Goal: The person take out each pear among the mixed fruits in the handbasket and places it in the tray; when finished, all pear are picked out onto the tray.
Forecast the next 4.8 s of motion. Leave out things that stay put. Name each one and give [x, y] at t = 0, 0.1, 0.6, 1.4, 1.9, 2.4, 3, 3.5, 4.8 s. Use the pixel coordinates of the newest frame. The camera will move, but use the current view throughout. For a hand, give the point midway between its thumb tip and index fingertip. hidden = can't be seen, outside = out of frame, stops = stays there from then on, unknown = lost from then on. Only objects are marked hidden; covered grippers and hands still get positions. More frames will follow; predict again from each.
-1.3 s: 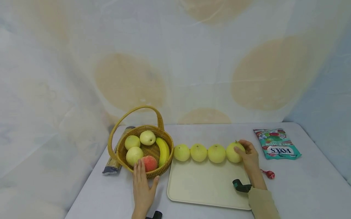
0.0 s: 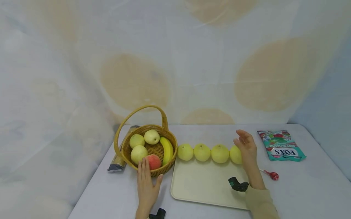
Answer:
left hand: [155, 166] [156, 166] [156, 166] [156, 166] [156, 166] [156, 166] [149, 166] [147, 167] [148, 169]
right hand: [237, 135] [236, 134] [215, 131] [175, 127] [164, 128] [153, 129] [149, 134] [143, 138] [136, 153]

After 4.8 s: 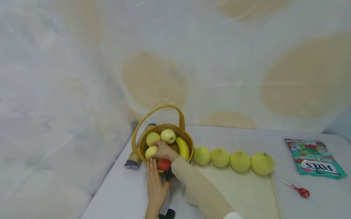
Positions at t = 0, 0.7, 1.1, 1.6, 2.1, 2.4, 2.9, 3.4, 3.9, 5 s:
yellow pear: [153, 154] [153, 154] [154, 151] [159, 143] [167, 136] [170, 138] [179, 140] [193, 145] [198, 153] [200, 170]
right hand: [151, 151] [150, 153] [152, 150] [159, 141] [170, 134] [174, 134] [183, 137] [197, 141] [202, 147] [200, 165]

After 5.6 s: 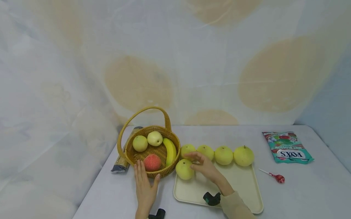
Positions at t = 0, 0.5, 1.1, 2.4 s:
right hand: [188, 160] [186, 148] [172, 139] [159, 128]

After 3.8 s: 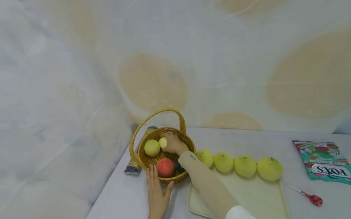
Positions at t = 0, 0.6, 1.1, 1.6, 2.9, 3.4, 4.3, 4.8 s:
pale yellow pear: [166, 142] [163, 138] [167, 132] [175, 131] [212, 140] [223, 147] [242, 160] [238, 173]
right hand: [162, 143] [160, 137] [164, 128] [175, 126] [216, 135] [227, 142] [245, 150] [238, 162]

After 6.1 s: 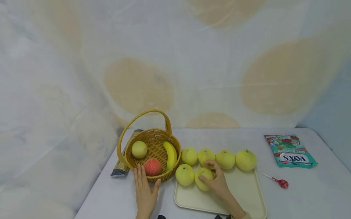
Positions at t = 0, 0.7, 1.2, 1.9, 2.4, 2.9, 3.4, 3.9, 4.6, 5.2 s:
right hand: [202, 169] [203, 167] [204, 165] [190, 147] [170, 140] [158, 137] [153, 136] [152, 134] [147, 134] [143, 137]

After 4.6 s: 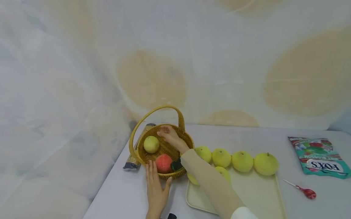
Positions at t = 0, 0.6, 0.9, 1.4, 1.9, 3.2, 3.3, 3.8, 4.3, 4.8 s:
yellow-green pear: [151, 144] [151, 144] [150, 144] [151, 148] [153, 143] [166, 134] [167, 134] [179, 130] [194, 128] [217, 134]
right hand: [160, 130] [155, 133] [149, 137] [147, 145] [150, 139] [164, 129] [165, 128] [178, 124] [194, 122] [217, 128]

